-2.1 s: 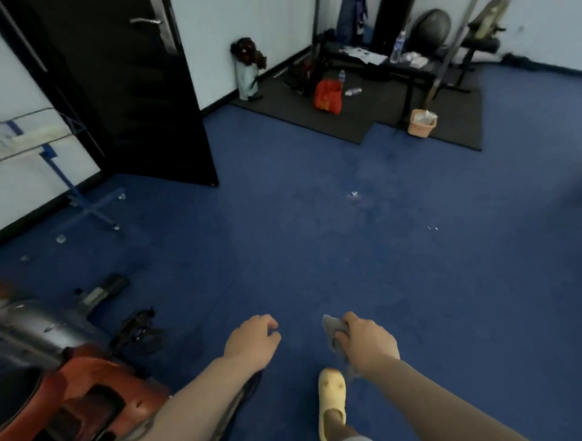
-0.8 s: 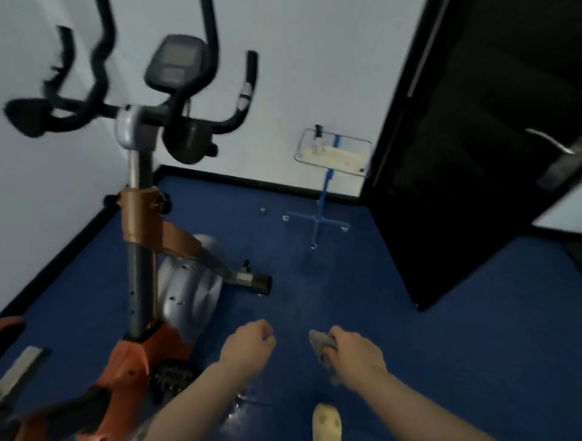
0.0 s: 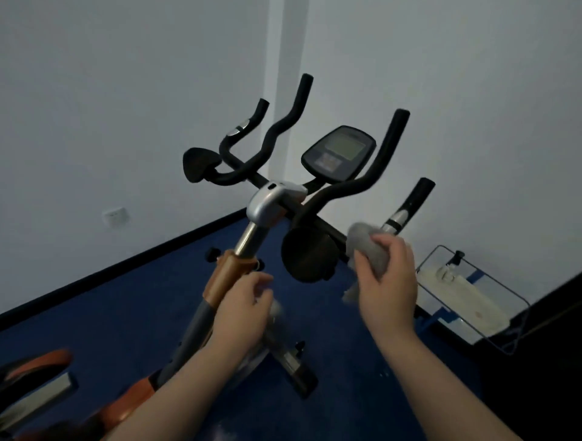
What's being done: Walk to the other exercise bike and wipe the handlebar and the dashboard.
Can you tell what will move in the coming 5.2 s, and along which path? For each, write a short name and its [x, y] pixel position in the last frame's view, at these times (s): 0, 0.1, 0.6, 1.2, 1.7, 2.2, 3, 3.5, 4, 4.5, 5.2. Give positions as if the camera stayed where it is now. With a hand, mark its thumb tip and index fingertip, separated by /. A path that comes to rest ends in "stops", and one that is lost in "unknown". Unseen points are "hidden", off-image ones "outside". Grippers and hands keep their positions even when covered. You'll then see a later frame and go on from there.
grey cleaning rag: [364, 252] [340, 208] [301, 234] [311, 214] [312, 237] [334, 257] [329, 230] [318, 227] [407, 206] [407, 185] [415, 184]
left hand: [270, 290]/[275, 280] [267, 257]/[270, 246] [279, 235]/[296, 235] [286, 218]/[299, 228] [298, 219]/[301, 233] [297, 219]/[302, 228] [314, 222]/[313, 228] [310, 221]/[310, 227] [360, 210]/[357, 219] [354, 216]/[350, 226] [350, 213]/[346, 224]
right hand: [358, 253]/[365, 244] [328, 231]/[333, 217] [302, 264]/[298, 254] [306, 216]/[311, 222] [324, 229]/[323, 237] [346, 243]/[344, 250] [330, 240]/[332, 235] [317, 227]/[311, 220] [372, 231]/[367, 231] [398, 200]/[400, 206] [422, 177]/[427, 169]

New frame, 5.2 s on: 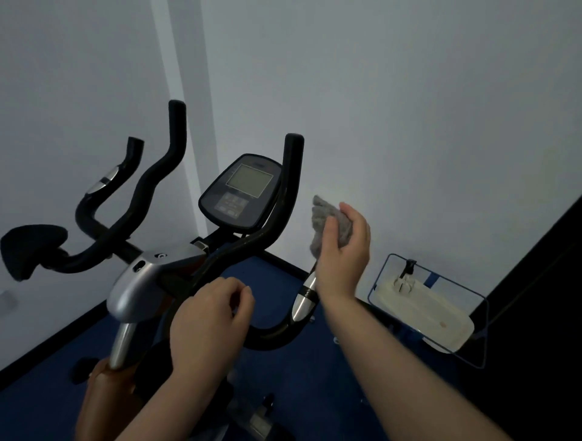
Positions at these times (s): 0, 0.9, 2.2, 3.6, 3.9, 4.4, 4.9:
grey cleaning rag: [327, 227] [317, 274] [426, 373] [414, 373] [373, 349] [339, 337] [363, 354]
left hand: [246, 290]/[242, 309] [251, 286]/[248, 303] [357, 291]/[356, 298] [363, 300]/[369, 322] [382, 289]/[399, 311] [395, 219]/[406, 235] [374, 336]/[373, 329]
right hand: [334, 218]/[339, 205] [305, 274]/[322, 263] [463, 279]/[493, 300] [501, 280]/[528, 275] [320, 425]/[316, 373] [369, 366]/[359, 330] [381, 301]/[388, 299]

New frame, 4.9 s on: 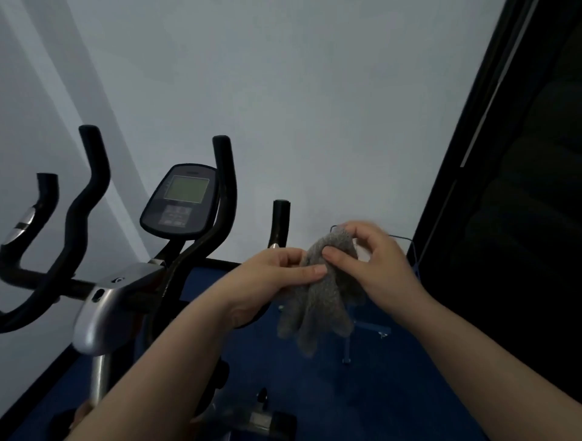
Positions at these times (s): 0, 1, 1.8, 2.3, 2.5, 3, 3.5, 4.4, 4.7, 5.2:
grey cleaning rag: [322, 289] [275, 260] [270, 275] [267, 276] [266, 264] [259, 230] [215, 271] [141, 319] [146, 321] [182, 279]
left hand: [325, 272]/[326, 272] [208, 300]/[206, 297] [150, 326]/[156, 314] [158, 323]/[165, 311] [160, 322]/[168, 312] [154, 329]/[164, 316] [129, 342]/[131, 334] [127, 344]/[131, 342] [129, 343]/[143, 344] [129, 346]/[145, 344]
right hand: [323, 246]/[329, 244] [258, 242]/[270, 245] [224, 318]/[203, 307] [197, 320]/[211, 305] [259, 251]/[268, 248] [255, 198]/[270, 214] [219, 217]/[206, 229] [136, 323]/[125, 315] [165, 322]/[135, 337] [169, 270]/[170, 268]

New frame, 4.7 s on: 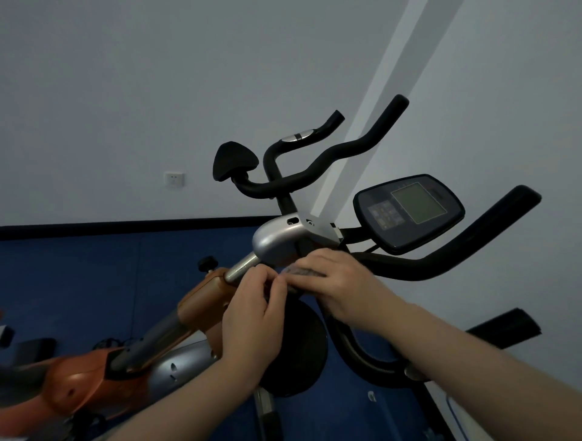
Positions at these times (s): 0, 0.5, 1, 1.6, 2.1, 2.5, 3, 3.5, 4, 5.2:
grey cleaning rag: [300, 272] [349, 271] [378, 283] [412, 246] [405, 247] [380, 260] [455, 237] [570, 203] [526, 199] [398, 261]
left hand: [282, 277]/[286, 288] [279, 278]/[287, 290] [293, 267]/[299, 272] [343, 264]/[348, 250] [341, 275]/[349, 253] [358, 258]/[369, 249] [398, 255]/[402, 260] [397, 256]/[395, 263] [399, 256]/[398, 263] [326, 265]/[335, 249]
right hand: [308, 287]/[285, 274] [349, 255]/[350, 253] [376, 249]/[374, 247] [422, 246]/[432, 232] [384, 248]/[384, 241] [376, 258]/[370, 248] [467, 236]/[451, 232] outside [541, 208]/outside [406, 245]/[390, 247]

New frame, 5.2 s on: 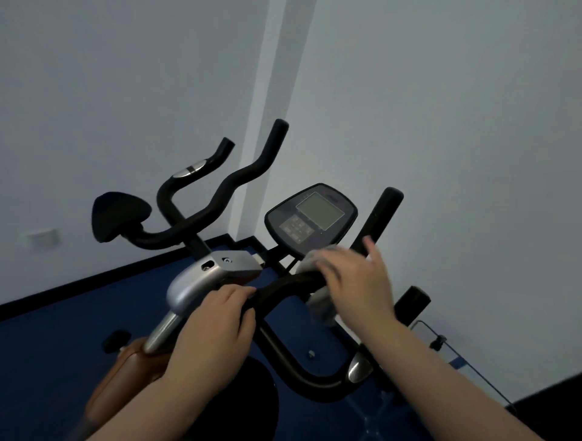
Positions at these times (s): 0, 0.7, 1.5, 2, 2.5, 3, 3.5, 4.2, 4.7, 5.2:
grey cleaning rag: [318, 277] [275, 282] [222, 292] [162, 268] [234, 253] [231, 262] [307, 220] [323, 207] [322, 232] [298, 236]
left hand: [254, 305]/[259, 284] [205, 315]/[218, 315] [135, 310]/[152, 311] [140, 283]/[151, 278] [196, 234]/[205, 228] [207, 232]/[217, 235] [248, 238]/[253, 237] [250, 241]/[254, 244] stops
right hand: [321, 261]/[308, 266] [277, 261]/[264, 259] [209, 300]/[221, 291] [165, 295]/[151, 287] [230, 265]/[237, 250] [231, 267]/[241, 249] [317, 181]/[314, 190] [305, 205]/[329, 189] [313, 225]/[344, 207] [288, 240]/[302, 211]

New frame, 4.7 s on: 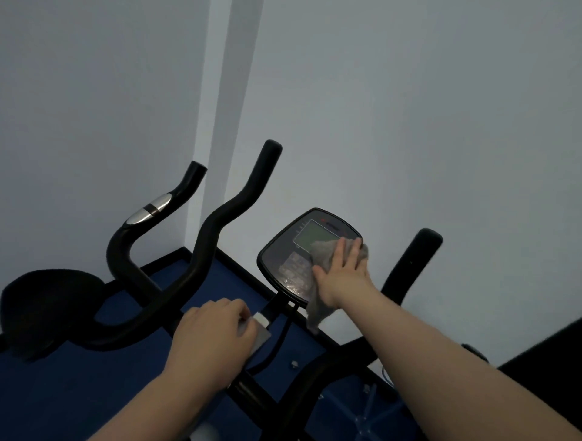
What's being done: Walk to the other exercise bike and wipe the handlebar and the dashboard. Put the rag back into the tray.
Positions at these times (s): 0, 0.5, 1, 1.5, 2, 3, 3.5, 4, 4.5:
grey cleaning rag: [327, 268] [302, 280] [308, 285] [282, 249] [272, 354] outside outside outside [449, 405]
left hand: [256, 307]/[256, 305] [256, 306]/[257, 306] [254, 306]/[254, 304] [246, 308]/[245, 314] [240, 347]/[252, 342] outside outside [470, 433]/[468, 435] [449, 406]/[448, 407]
right hand: [317, 261]/[348, 236] [292, 287]/[302, 247] [296, 297]/[319, 255] [293, 255]/[296, 227] [274, 361]/[279, 335] outside outside [500, 440]/outside [462, 411]/[460, 405]

